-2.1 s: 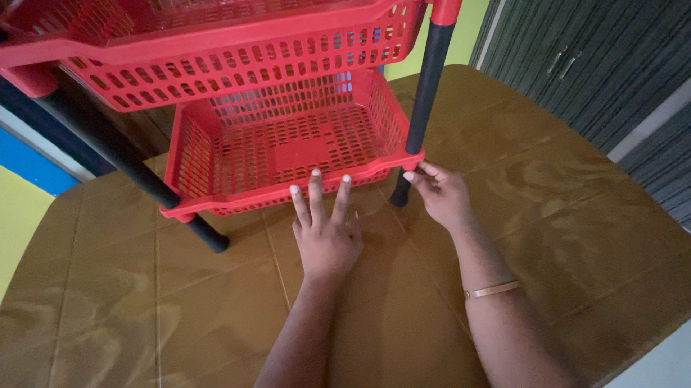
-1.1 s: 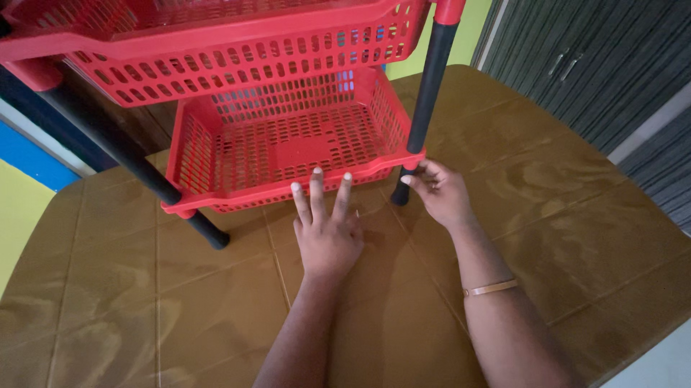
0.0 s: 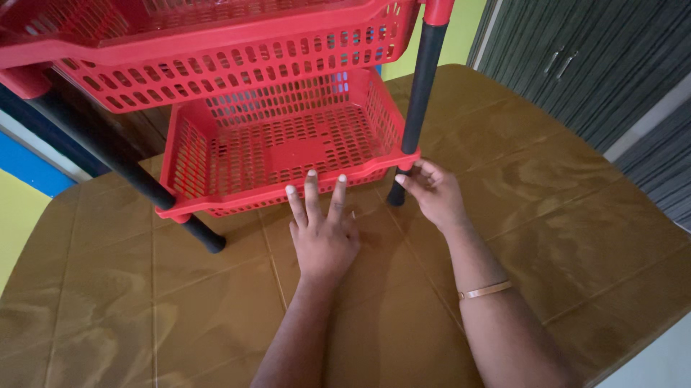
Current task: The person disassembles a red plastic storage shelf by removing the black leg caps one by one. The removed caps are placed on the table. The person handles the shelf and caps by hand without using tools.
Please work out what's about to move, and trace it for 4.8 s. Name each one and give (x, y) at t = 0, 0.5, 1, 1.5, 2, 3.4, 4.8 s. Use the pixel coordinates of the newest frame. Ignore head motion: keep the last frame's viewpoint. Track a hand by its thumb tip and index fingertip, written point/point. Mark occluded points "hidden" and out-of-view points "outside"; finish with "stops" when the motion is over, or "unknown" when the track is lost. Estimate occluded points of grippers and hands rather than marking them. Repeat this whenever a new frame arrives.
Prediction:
left hand: (349, 218)/(341, 177) (350, 218)/(341, 178) (347, 217)/(341, 179) (347, 217)/(342, 179) (345, 217)/(341, 179) (316, 197)/(303, 172) (317, 195)/(284, 177)

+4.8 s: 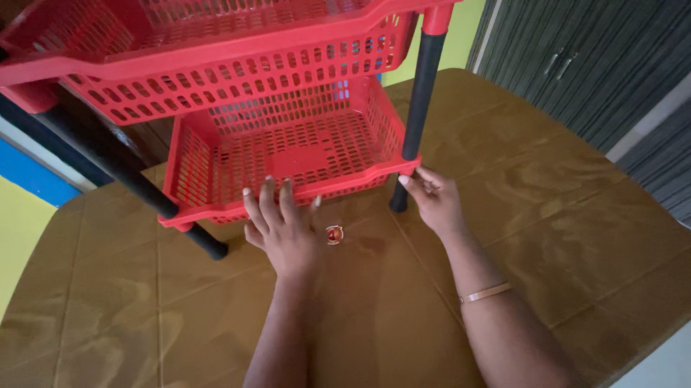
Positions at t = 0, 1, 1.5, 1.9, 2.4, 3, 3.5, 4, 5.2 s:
red plastic storage shelf: (267, 108) (267, 108) (267, 108) (264, 104) (262, 90) (261, 91) (260, 93) (263, 90) (269, 105)
black leg cap: (207, 241) (207, 241) (207, 241) (207, 241) (207, 241) (207, 241) (207, 241) (181, 222) (189, 226)
left hand: (317, 199)/(284, 182) (360, 206)/(357, 187) (348, 193)/(358, 182) (310, 189)/(360, 164) (301, 192)/(350, 168) (310, 194)/(349, 173) (284, 183)/(282, 185) (194, 215)/(144, 197) (190, 211)/(134, 206)

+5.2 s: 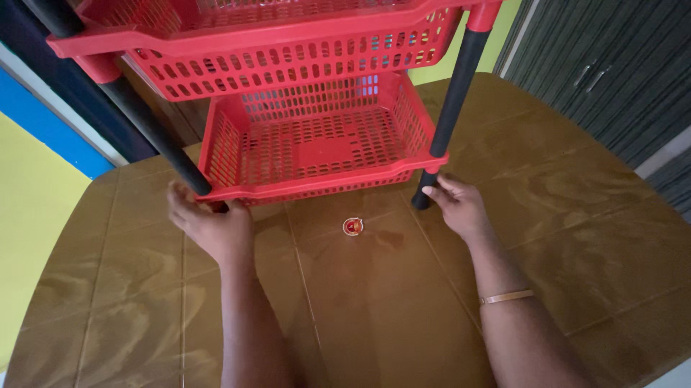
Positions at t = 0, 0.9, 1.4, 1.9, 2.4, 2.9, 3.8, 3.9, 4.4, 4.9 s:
black leg cap: (219, 207) (231, 223) stops
left hand: (221, 193)/(171, 183) (359, 187)/(356, 164) (356, 185)/(348, 177) (367, 181)/(379, 177) (359, 178)/(378, 177) (349, 178)/(376, 173) (347, 179)/(378, 175) (349, 180)/(377, 175) (353, 183)/(356, 179) (371, 189)/(375, 188)

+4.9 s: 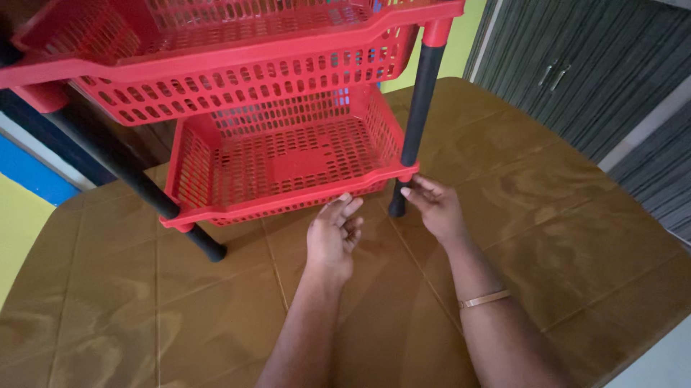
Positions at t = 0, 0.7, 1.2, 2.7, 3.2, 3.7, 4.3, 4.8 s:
red plastic storage shelf: (270, 111) (270, 110) (267, 112) (263, 99) (263, 99) (263, 99) (252, 95) (255, 96)
black leg cap: (206, 242) (206, 242) (206, 242) (206, 242) (206, 242) (181, 230) (171, 234) (173, 236)
left hand: (343, 198)/(348, 196) (358, 196)/(362, 187) (360, 206)/(363, 196) (199, 183)/(206, 176) (102, 242)/(108, 240) (191, 227)/(177, 215) (177, 227)/(166, 217) (182, 224)/(168, 220)
right hand: (407, 191)/(407, 173) (399, 200)/(394, 187) (395, 206)/(390, 192) (454, 159)/(433, 159) (442, 162)/(416, 162) (217, 233)/(213, 221) (214, 207)/(191, 197) (212, 211)/(194, 198)

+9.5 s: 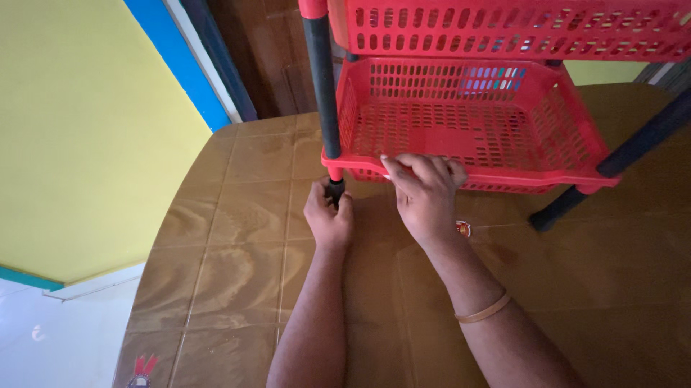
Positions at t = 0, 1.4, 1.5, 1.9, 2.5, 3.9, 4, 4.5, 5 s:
red plastic storage shelf: (451, 74) (454, 80) (456, 81) (456, 80) (479, 86) stops
black leg cap: (336, 193) (378, 207) (384, 209) (384, 202) (396, 208) outside outside outside outside
left hand: (343, 193)/(336, 181) (379, 173)/(385, 183) (381, 170)/(384, 183) (379, 166)/(382, 174) (377, 172)/(386, 181) (450, 205)/(435, 224) (466, 220)/(445, 233) (450, 253)/(432, 250) (456, 253)/(434, 252)
right hand: (394, 174)/(384, 160) (397, 181)/(388, 161) (395, 179)/(390, 162) (400, 186)/(394, 170) (401, 227)/(410, 219) outside outside outside outside

